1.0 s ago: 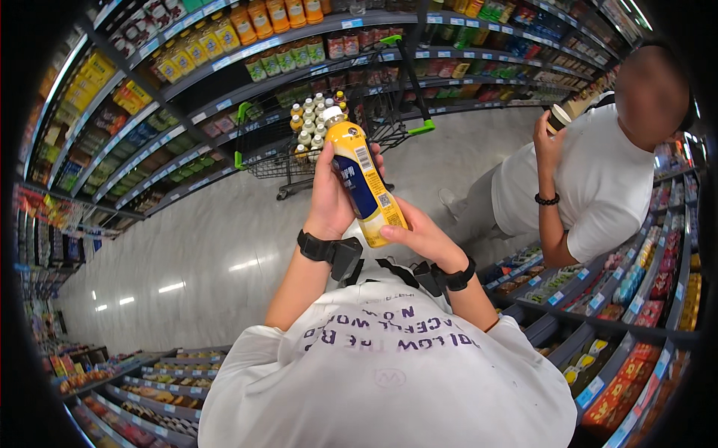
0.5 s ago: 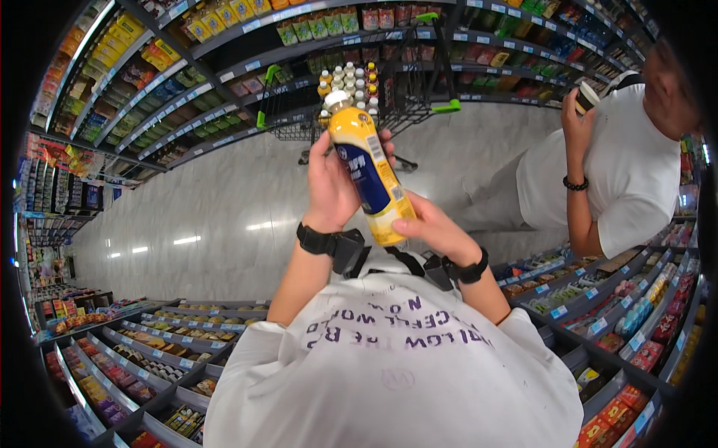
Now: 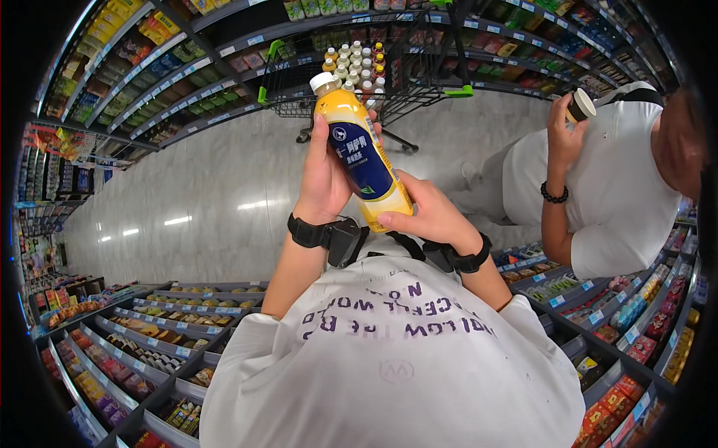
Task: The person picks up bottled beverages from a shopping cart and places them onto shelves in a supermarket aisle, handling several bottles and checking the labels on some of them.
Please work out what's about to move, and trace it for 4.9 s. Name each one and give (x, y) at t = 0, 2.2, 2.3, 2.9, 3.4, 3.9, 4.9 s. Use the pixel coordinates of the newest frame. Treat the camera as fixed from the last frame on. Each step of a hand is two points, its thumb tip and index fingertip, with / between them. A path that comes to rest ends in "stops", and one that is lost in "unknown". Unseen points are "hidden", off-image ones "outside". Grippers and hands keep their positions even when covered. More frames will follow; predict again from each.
yellow milk tea bottle with blue label: (361, 157) (577, 137) (578, 128) (523, 30) outside outside outside
left hand: (311, 113)/(357, 105) (566, 114)/(549, 94) (563, 104)/(548, 87) (501, 11)/(496, 5) outside outside outside
right hand: (379, 221)/(379, 185) (546, 189)/(537, 156) (549, 182)/(541, 150) (525, 73)/(513, 57) (528, 9)/outside outside outside

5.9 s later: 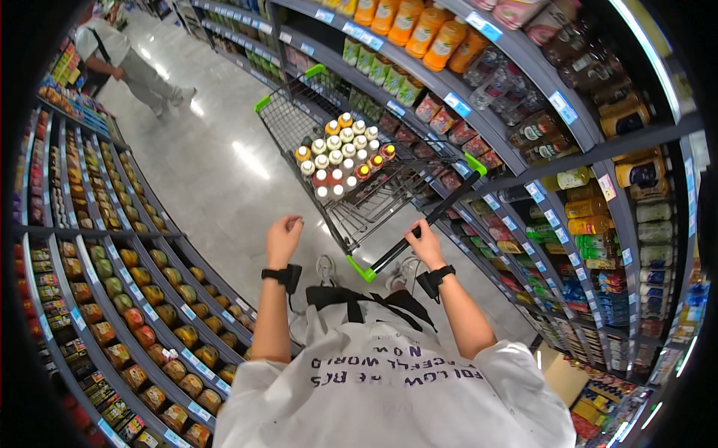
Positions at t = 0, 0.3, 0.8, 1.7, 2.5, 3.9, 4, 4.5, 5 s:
wire shopping cart with green corners: (353, 170) (361, 181) (379, 209) (395, 232) (443, 258) stops
amber drink bottle with green cap and label: hidden hidden hidden hidden (407, 184) (447, 179) (451, 181) (458, 177) (467, 189)
left hand: (298, 221)/(297, 218) (314, 216)/(307, 207) (334, 222)/(329, 219) (355, 203)/(357, 203) (399, 153)/(401, 142) (451, 77)/(449, 104) (451, 81)/(453, 108) (457, 92)/(461, 117) (471, 106)/(474, 126)
right hand: (405, 231)/(413, 228) (415, 256)/(420, 252) (438, 295)/(440, 287) (415, 363)/(425, 347) (475, 272)/(488, 258) (439, 247)/(479, 210) (440, 250)/(475, 211) (473, 247)/(474, 211) (488, 255)/(477, 215)

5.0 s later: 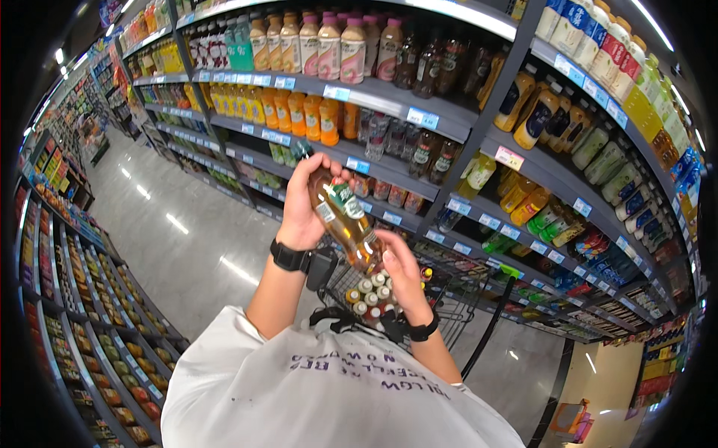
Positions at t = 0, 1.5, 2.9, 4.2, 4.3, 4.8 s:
amber drink bottle with green cap and label: (342, 211) (354, 219) (380, 166) hidden hidden (392, 64)
left hand: (317, 156)/(324, 167) (327, 164)/(347, 165) (390, 203)/(383, 165) (400, 81)/(394, 64) (401, 82)/(394, 64) (385, 85)/(377, 62)
right hand: (384, 254)/(374, 232) (373, 278)/(380, 244) (391, 219)/(395, 193) (441, 202)/(440, 196) (442, 257)/(444, 253) (471, 371)/(480, 368)

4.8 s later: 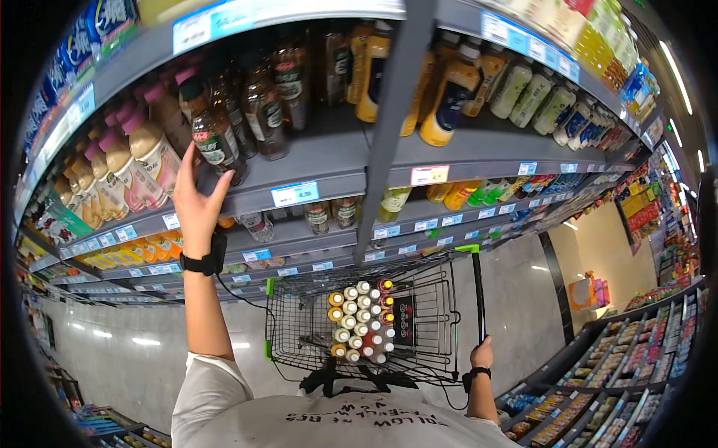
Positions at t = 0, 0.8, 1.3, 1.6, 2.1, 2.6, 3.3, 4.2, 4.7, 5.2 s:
yellow milk tea bottle with blue label: (335, 299) (335, 299) (334, 300) (326, 299) (310, 298) (311, 327) (382, 339) (421, 343) (406, 352) (363, 361)
yellow milk tea bottle with blue label: (335, 315) (335, 315) (335, 315) (326, 314) (322, 312) (326, 355) (428, 354) (472, 333) (459, 336) (413, 351)
left hand: (224, 172)/(196, 145) (325, 315)/(325, 303) (333, 315)/(333, 304) (326, 309)/(319, 297) (309, 311)/(301, 297) (309, 358)/(289, 337) (383, 332)/(376, 290) (433, 352)/(430, 336) (422, 363)/(406, 347) (366, 373)/(363, 356)
right hand: (480, 347)/(486, 338) (478, 326)/(492, 308) (353, 344)/(353, 336) (343, 342)/(344, 336) (336, 341)/(341, 331) (329, 366)/(322, 347) (442, 367)/(400, 349) (481, 329)/(465, 316) (465, 340)/(450, 325) (429, 348)/(407, 343)

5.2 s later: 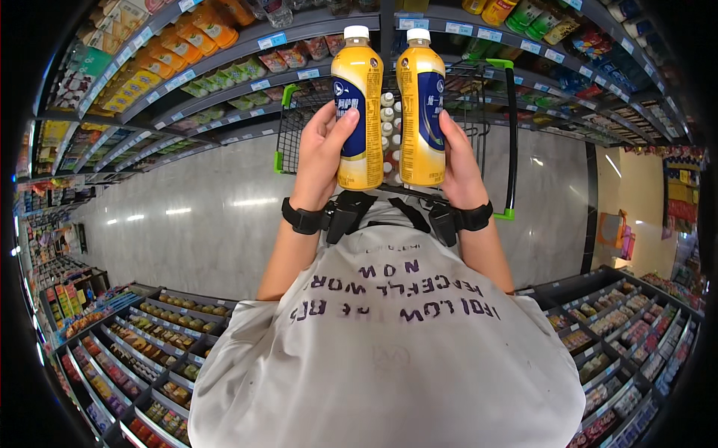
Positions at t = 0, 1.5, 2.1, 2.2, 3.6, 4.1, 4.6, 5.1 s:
yellow milk tea bottle with blue label: (358, 110) (345, 98) (426, 92) (429, 92) (325, 90) (306, 85) (288, 84) (271, 85)
yellow milk tea bottle with blue label: (422, 110) (400, 99) (471, 97) (472, 97) (390, 105) (365, 97) (357, 94) (336, 90)
left hand: (354, 111)/(358, 102) (339, 100)/(350, 93) (418, 90)/(422, 85) (418, 88)/(424, 85) (319, 94)/(334, 80) (291, 83)/(323, 82) (274, 85)/(292, 74) (260, 82)/(291, 76)
right hand: (442, 112)/(416, 107) (408, 103)/(386, 98) (487, 105)/(469, 93) (488, 104)/(470, 92) (399, 110)/(388, 99) (372, 105)/(361, 93) (349, 105)/(357, 84) (343, 89)/(328, 92)

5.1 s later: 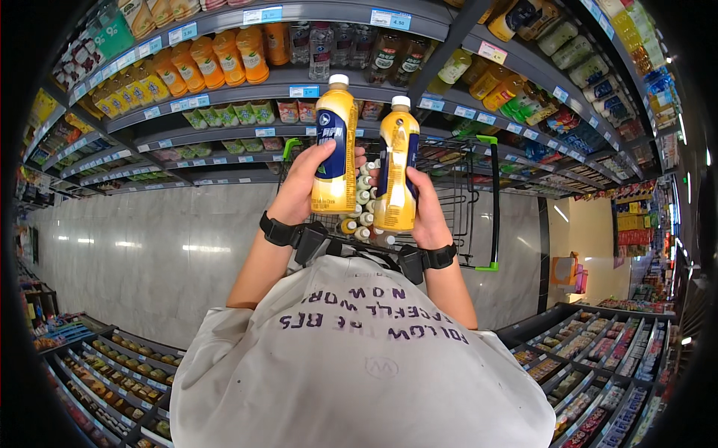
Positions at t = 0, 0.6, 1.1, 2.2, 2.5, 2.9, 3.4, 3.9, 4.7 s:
yellow milk tea bottle with blue label: (334, 146) (336, 145) (350, 150) (385, 133) (437, 114) (519, 59) (531, 22) (516, 9) (541, 48)
yellow milk tea bottle with blue label: (397, 166) (405, 168) (415, 168) (436, 153) (475, 142) (560, 103) (549, 40) (530, 22) (515, 39)
left hand: (329, 141)/(351, 142) (332, 148)/(341, 133) (338, 138)/(365, 145) (377, 124)/(396, 135) (435, 142)/(432, 95) (520, 84)/(513, 48) (533, 34)/(518, 17) (517, 23)/(499, 12) (523, 80)/(520, 59)
right hand: (407, 168)/(385, 165) (407, 177)/(402, 158) (431, 167)/(400, 160) (444, 157)/(427, 144) (463, 155)/(477, 128) (549, 109)/(565, 92) (541, 40)/(555, 40) (525, 26)/(532, 26) (523, 30)/(526, 33)

